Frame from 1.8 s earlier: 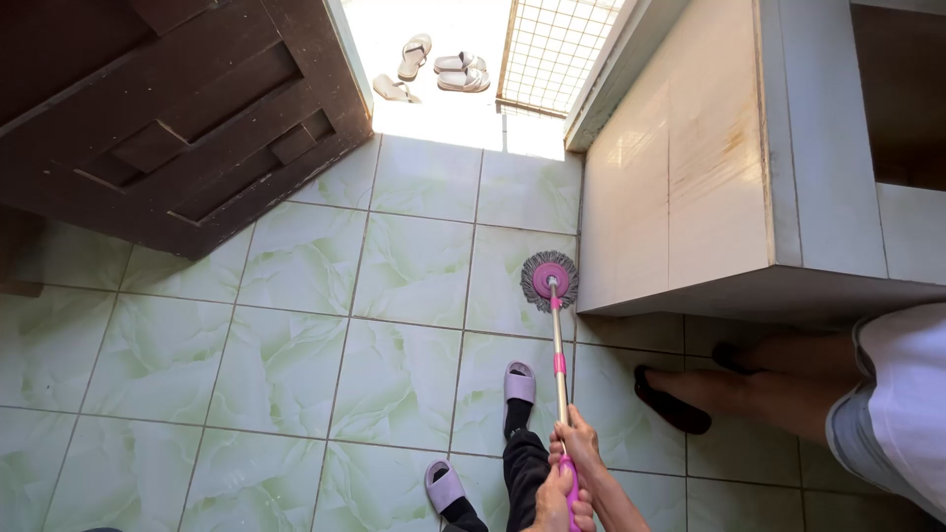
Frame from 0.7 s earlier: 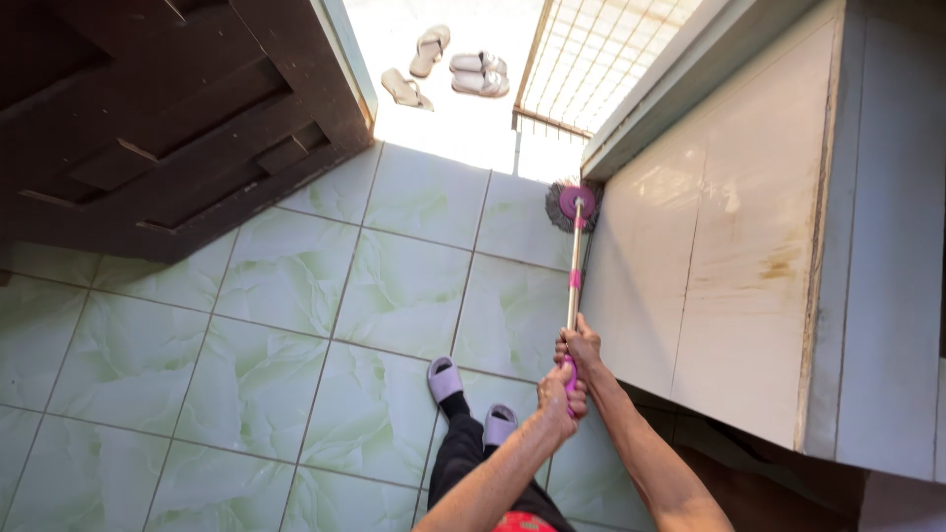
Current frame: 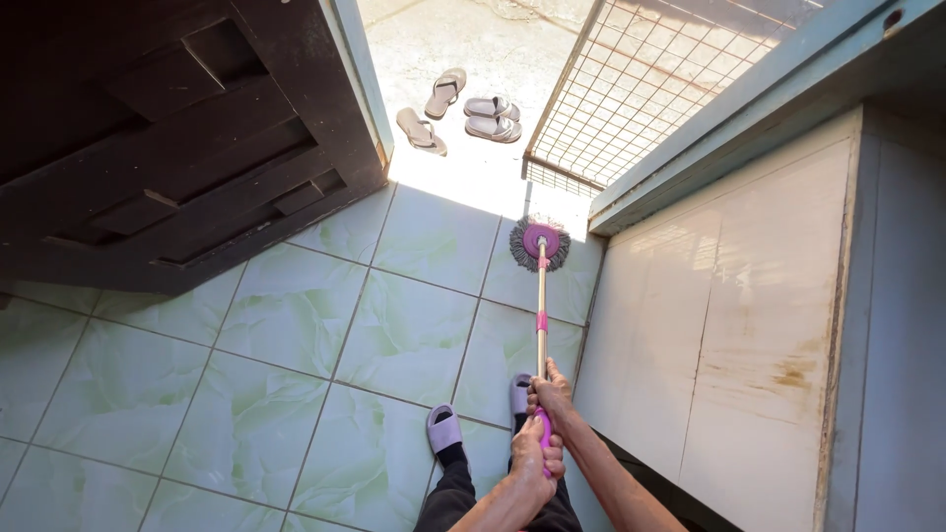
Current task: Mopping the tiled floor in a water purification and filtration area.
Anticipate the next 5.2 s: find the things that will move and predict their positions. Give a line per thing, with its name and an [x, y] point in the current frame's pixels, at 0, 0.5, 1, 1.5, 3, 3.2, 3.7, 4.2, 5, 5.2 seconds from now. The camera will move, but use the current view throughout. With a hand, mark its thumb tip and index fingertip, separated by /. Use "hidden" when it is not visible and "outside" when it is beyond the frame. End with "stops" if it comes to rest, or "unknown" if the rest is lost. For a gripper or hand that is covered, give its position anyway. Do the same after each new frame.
pink spin mop with metal handle: [542, 319] [485, 228] [398, 172] [490, 193] [329, 172] [355, 215] [329, 238] [247, 206] [316, 115] [323, 113]
left hand: [537, 416]/[543, 414] [477, 310]/[484, 311] [432, 242]/[444, 243] [495, 272]/[506, 278] [393, 206]/[400, 200] [420, 248]/[429, 243] [398, 250]/[402, 243] [309, 205]/[314, 192] [347, 76]/[351, 61] [347, 76]/[344, 66]
right hand: [530, 380]/[548, 356] [477, 286]/[488, 261] [418, 223]/[421, 199] [489, 244]/[494, 232] [375, 204]/[373, 197] [400, 245]/[398, 239] [381, 255]/[376, 250] [298, 215]/[304, 215] [331, 11]/[323, 34] outside/[327, 20]

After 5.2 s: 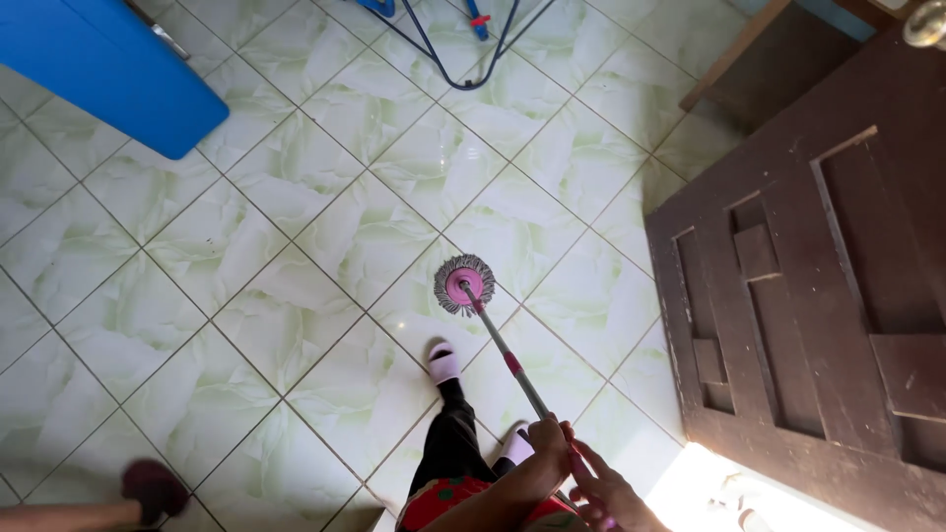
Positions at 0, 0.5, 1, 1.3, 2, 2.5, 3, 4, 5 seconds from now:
pink spin mop with metal handle: [513, 364] [431, 264] [444, 229] [528, 281] [511, 191] [527, 131] [531, 204] [477, 90] [409, 21]
left hand: [550, 413]/[559, 419] [470, 314]/[475, 319] [486, 285]/[477, 284] [572, 351]/[552, 337] [535, 246]/[533, 248] [550, 190]/[562, 200] [610, 250]/[629, 263] [526, 121]/[520, 138] [459, 60]/[449, 73]
right hand: [579, 468]/[571, 440] [465, 331]/[467, 318] [485, 293]/[486, 288] [583, 367]/[575, 359] [540, 254]/[533, 250] [566, 186]/[560, 180] [623, 238]/[611, 235] [531, 109]/[526, 111] [459, 26]/[453, 30]

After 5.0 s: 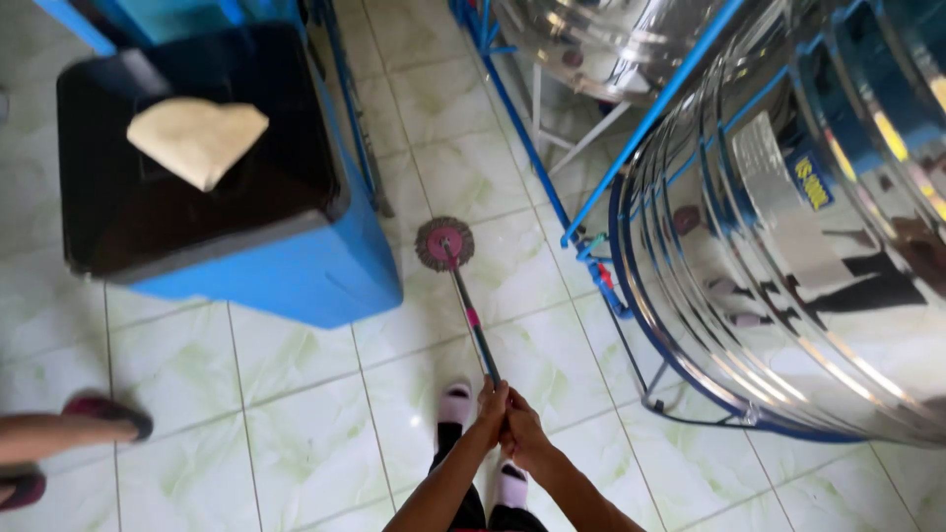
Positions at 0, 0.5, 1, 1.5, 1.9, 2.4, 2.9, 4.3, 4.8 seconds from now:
pink spin mop with metal handle: [473, 318] [478, 286] [500, 263] [475, 227] [450, 277] [458, 286] [433, 317] [432, 383] [380, 430]
left hand: [505, 375]/[492, 366] [511, 361]/[490, 349] [515, 342]/[500, 326] [468, 296]/[458, 282] [419, 350]/[418, 330] [410, 336]/[417, 323] [369, 365]/[384, 343] [374, 439]/[389, 413] [325, 515]/[322, 521]
right hand: [507, 398]/[502, 385] [509, 376]/[505, 365] [510, 353]/[510, 340] [456, 304]/[464, 294] [398, 352]/[413, 347] [379, 328]/[397, 326] [341, 352]/[358, 355] [355, 436]/[368, 428] [298, 510]/[280, 521]

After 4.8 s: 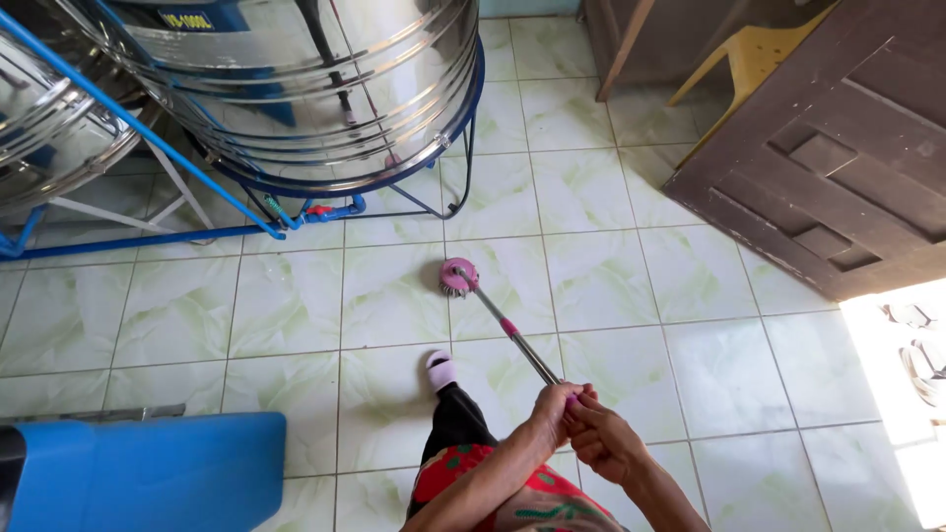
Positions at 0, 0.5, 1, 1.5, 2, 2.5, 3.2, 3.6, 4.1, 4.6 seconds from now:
pink spin mop with metal handle: [508, 327] [492, 236] [424, 230] [438, 246] [443, 188] [452, 181] [424, 202] [414, 190] [424, 235] [455, 293]
left hand: [583, 385]/[589, 389] [558, 297]/[566, 303] [452, 281]/[454, 288] [443, 306]/[446, 314] [447, 239]/[455, 243] [453, 235]/[461, 238] [454, 266]/[456, 261] [443, 241]/[457, 240] [472, 296]/[476, 306] [512, 398]/[520, 400]
right hand: [576, 398]/[585, 413] [557, 316]/[553, 306] [452, 288]/[446, 279] [442, 315]/[439, 309] [453, 246]/[455, 238] [459, 235]/[457, 230] [462, 260]/[464, 250] [448, 232]/[447, 228] [479, 311]/[474, 294] [514, 391]/[515, 376]

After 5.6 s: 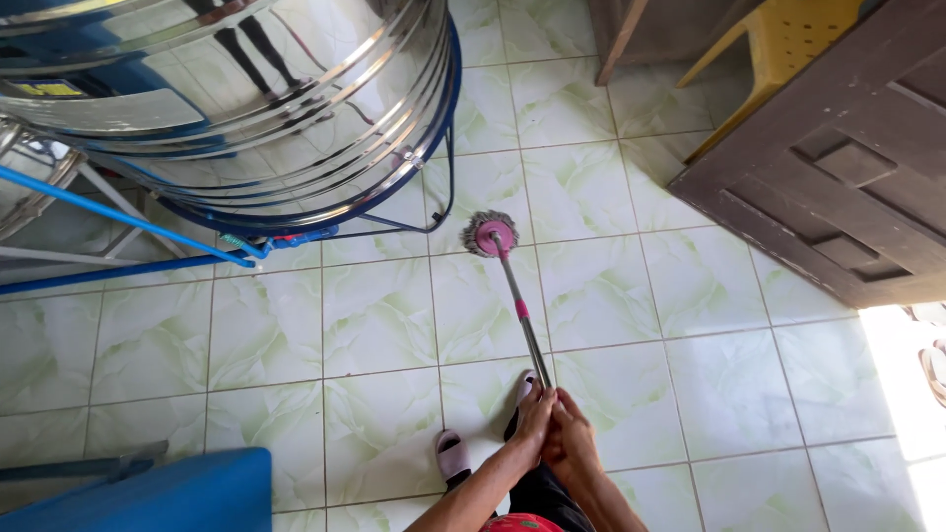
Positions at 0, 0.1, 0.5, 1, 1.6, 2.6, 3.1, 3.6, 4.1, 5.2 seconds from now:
pink spin mop with metal handle: [522, 309] [531, 316] [541, 269] [539, 245] [508, 263] [401, 275] [380, 283] [376, 298] [371, 317] [383, 198]
left hand: [551, 390]/[554, 391] [552, 402]/[558, 403] [562, 339]/[565, 345] [546, 333]/[537, 330] [540, 323]/[544, 331] [440, 327]/[444, 332] [430, 342]/[436, 344] unknown
right hand: [558, 402]/[551, 387] [558, 413]/[560, 393] [571, 339]/[569, 349] [554, 316]/[552, 313] [544, 327]/[541, 321] [438, 337]/[433, 330] [426, 348]/[425, 336] unknown

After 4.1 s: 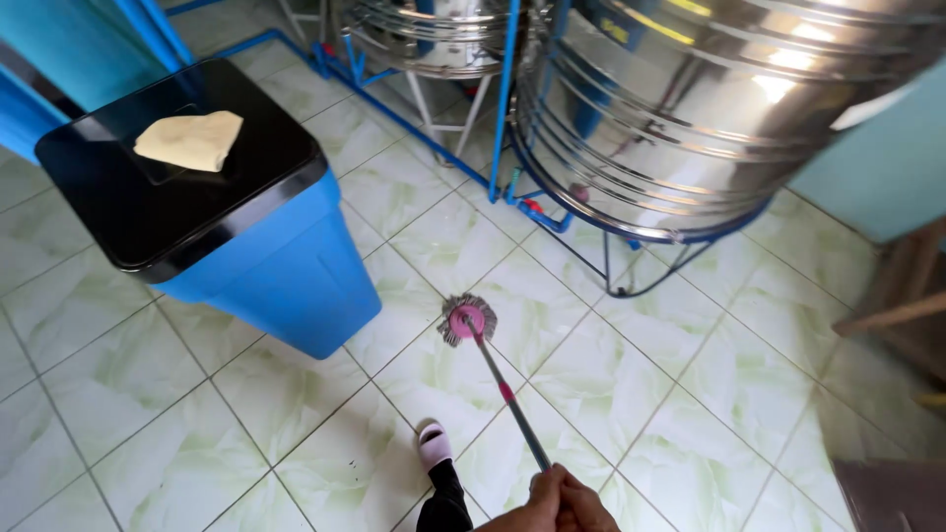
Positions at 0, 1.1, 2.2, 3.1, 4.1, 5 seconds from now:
pink spin mop with metal handle: [507, 393] [580, 317] [548, 290] [526, 298] [487, 321] [500, 364]
left hand: [554, 463]/[563, 479] [649, 356]/[664, 367] [632, 307]/[645, 322] [613, 321]/[631, 331] [539, 336]/[547, 343] [565, 370]/[574, 370]
right hand: [562, 467]/[553, 455] [664, 389]/[655, 380] [653, 316]/[637, 312] [629, 323]/[607, 311] [556, 342]/[546, 338] [606, 377]/[580, 362]

